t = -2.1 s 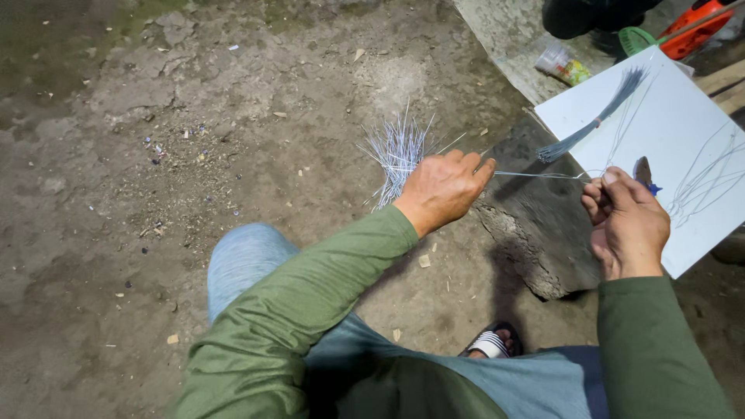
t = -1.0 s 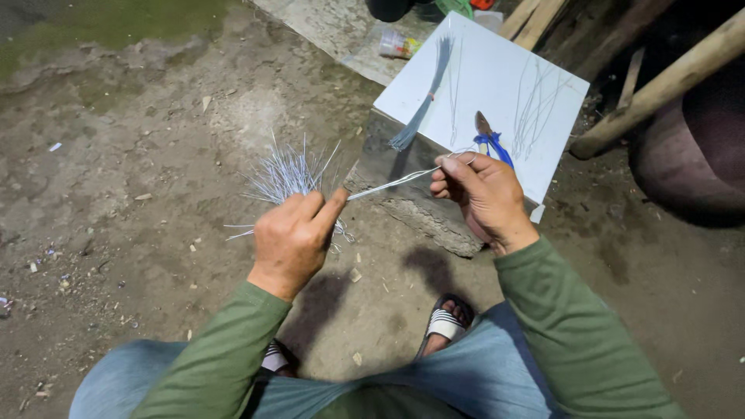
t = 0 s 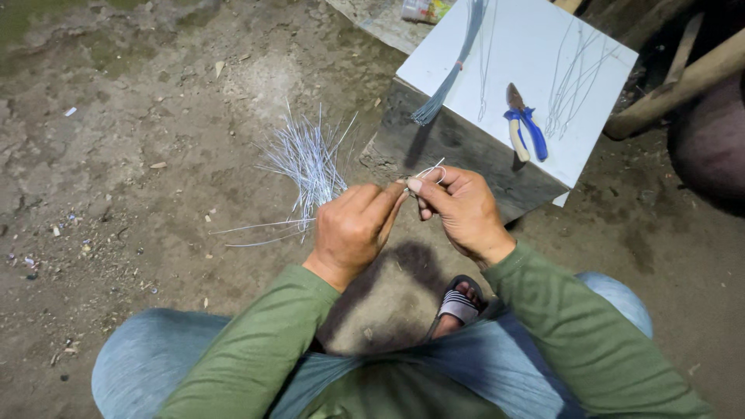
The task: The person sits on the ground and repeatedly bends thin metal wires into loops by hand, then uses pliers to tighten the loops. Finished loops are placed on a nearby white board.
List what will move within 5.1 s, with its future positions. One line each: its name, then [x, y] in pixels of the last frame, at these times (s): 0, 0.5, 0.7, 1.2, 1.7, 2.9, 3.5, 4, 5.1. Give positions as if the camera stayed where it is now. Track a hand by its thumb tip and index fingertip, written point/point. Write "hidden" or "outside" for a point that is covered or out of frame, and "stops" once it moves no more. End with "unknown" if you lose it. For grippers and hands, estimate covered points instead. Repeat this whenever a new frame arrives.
thin looped metal wire: [402, 189] [404, 187] [409, 183] [410, 175] [397, 154] [403, 166] [408, 154] [423, 180] [410, 155]
left hand: [402, 198]/[402, 184] [396, 192]/[398, 182] [402, 189]/[406, 179] [404, 183]/[408, 175] [391, 163]/[395, 158] [393, 169]/[397, 163] [401, 164]/[401, 156] [413, 181]/[415, 177] [405, 164]/[403, 158]
right hand: [413, 185]/[412, 192] [438, 169]/[427, 162] [439, 167]/[434, 168] [438, 165]/[439, 166] [415, 164]/[417, 154] [416, 178]/[413, 177] [421, 162]/[428, 157] [426, 174]/[423, 178] [418, 166]/[424, 162]

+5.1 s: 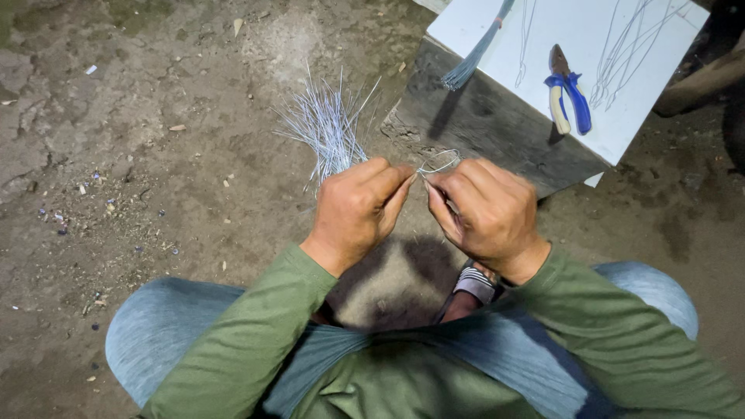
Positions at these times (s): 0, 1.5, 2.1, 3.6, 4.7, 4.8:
thin looped metal wire: [419, 172] [422, 201] [427, 211] [438, 220] [433, 194] [435, 187]
left hand: [412, 182]/[410, 175] [413, 209]/[406, 203] [420, 219]/[414, 213] [428, 227]/[429, 217] [424, 198]/[423, 192] [425, 188]/[421, 181]
right hand: [429, 188]/[436, 184] [436, 207]/[432, 193] [442, 211]/[440, 211] [438, 205]/[442, 220] [449, 197]/[454, 193] [449, 189]/[455, 184]

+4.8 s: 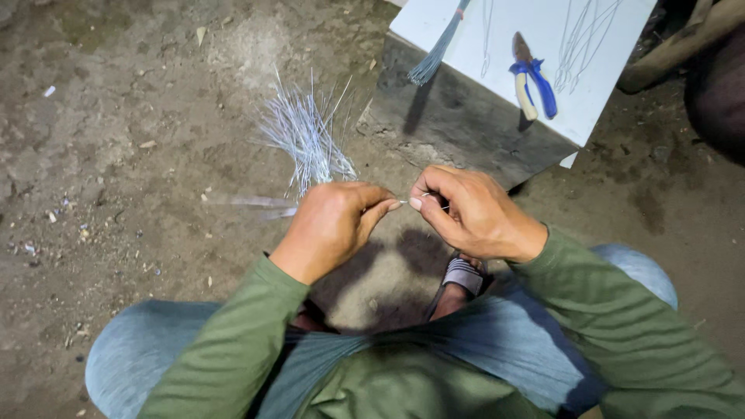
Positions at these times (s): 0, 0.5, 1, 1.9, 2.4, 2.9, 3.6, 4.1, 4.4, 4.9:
blue and cream pliers: [529, 73] [529, 73] [536, 60] [561, 43] [418, 186] [402, 193] [404, 201] [407, 209] [406, 203] [407, 197]
thin looped metal wire: [402, 203] [387, 138] [380, 101] [364, 89] [367, 112] [357, 125] [354, 134] [361, 138] [354, 131] [352, 129]
left hand: [391, 204]/[386, 197] [422, 208]/[403, 159] [394, 176]/[393, 168] [323, 152]/[323, 140] [327, 171]/[321, 166] [323, 184]/[317, 183] [316, 190]/[316, 186] [319, 198]/[339, 200] [321, 191]/[337, 198] [312, 210]/[313, 172]
right hand: [416, 204]/[422, 198] [413, 176]/[406, 175] [517, 80]/[545, 60] [548, 66]/[513, 57] [397, 208]/[398, 195] [381, 222]/[390, 212] [379, 233]/[384, 224] [378, 239]/[373, 221] [381, 232]/[374, 217] [384, 225]/[386, 212]

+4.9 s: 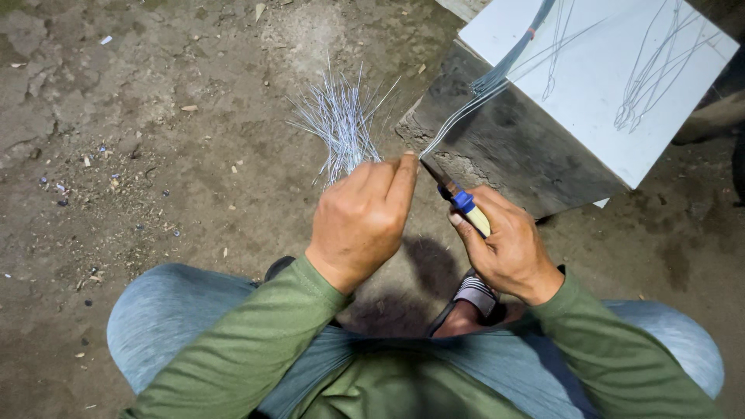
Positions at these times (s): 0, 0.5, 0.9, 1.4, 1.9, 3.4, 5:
blue and cream pliers: [460, 199] [455, 204] [456, 204] [459, 205] [460, 207] [459, 198] [598, 105]
thin looped metal wire: [463, 113] [464, 112] [462, 114] [471, 121] [474, 121] [462, 105] [387, 135]
left hand: [399, 189]/[411, 151] [401, 187]/[411, 153] [412, 177]/[411, 170] [415, 170]/[422, 175] [412, 168]/[425, 177] [420, 169]/[423, 164] [403, 166]/[387, 153]
right hand: [456, 220]/[459, 207] [448, 225]/[451, 210] [452, 224]/[456, 210] [450, 231]/[444, 221] [451, 226]/[454, 210] [458, 218]/[463, 207] [623, 121]/[629, 112]

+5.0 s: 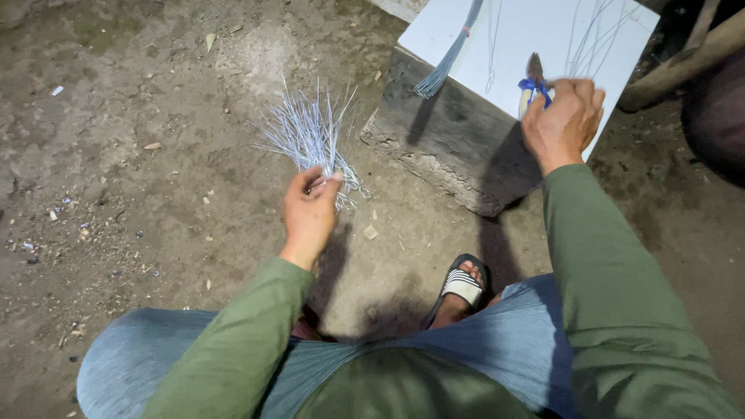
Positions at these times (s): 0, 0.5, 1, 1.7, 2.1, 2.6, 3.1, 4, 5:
thin straight metal wire: hidden hidden hidden hidden hidden [460, 52] [408, 160] [540, 27] [529, 44]
left hand: [340, 172]/[325, 162] outside/[490, 411] [597, 315]/[553, 302] [454, 61]/[444, 55] [468, 59]/[462, 58] [462, 66]/[456, 72] [456, 65]/[450, 74] [466, 71]/[463, 82] [457, 71]/[452, 86]
right hand: [539, 99]/[543, 90] [438, 81]/[432, 95] [446, 74]/[444, 87] [458, 69]/[454, 80] [471, 68]/[466, 74] [470, 73]/[463, 81] [413, 205]/[408, 207] [530, 71]/[531, 83] [458, 89]/[451, 96]

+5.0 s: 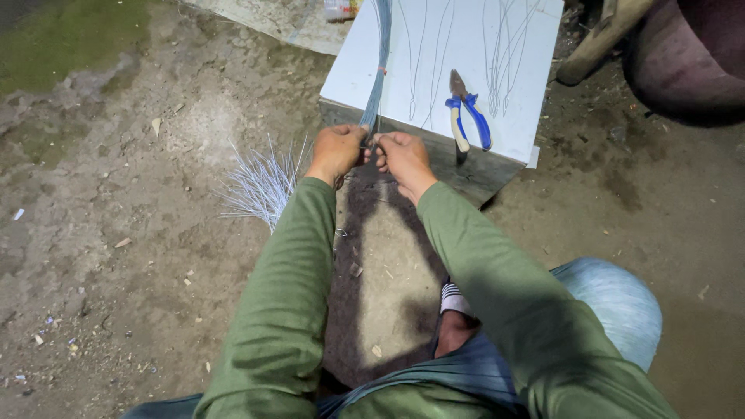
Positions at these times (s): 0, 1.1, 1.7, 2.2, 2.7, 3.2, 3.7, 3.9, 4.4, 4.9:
thin looped metal wire: [414, 64] [414, 64] [420, 64] [381, 109] [324, 175] [331, 201] [343, 215] [355, 213] [352, 211] [365, 218]
thin straight metal wire: [376, 126] [399, 308] [437, 298] [426, 267] [373, 335] [345, 316] [318, 240] [330, 230] [331, 238] [337, 251]
left hand: [368, 123]/[369, 137] [413, 116]/[402, 113] [424, 124]/[420, 123] [301, 52]/[289, 33] [291, 288]/[299, 253] [288, 295]/[293, 265] [307, 277]/[320, 247] [318, 265]/[335, 246] [313, 277]/[307, 265] [319, 291]/[314, 286]
right hand: [378, 137]/[374, 144] [426, 309]/[424, 301] [433, 291]/[434, 283] [436, 243]/[433, 238] [371, 287]/[366, 276] [321, 271]/[318, 265] [330, 240]/[323, 234] [347, 223]/[342, 222] [357, 228]/[357, 230] [365, 237]/[364, 238]

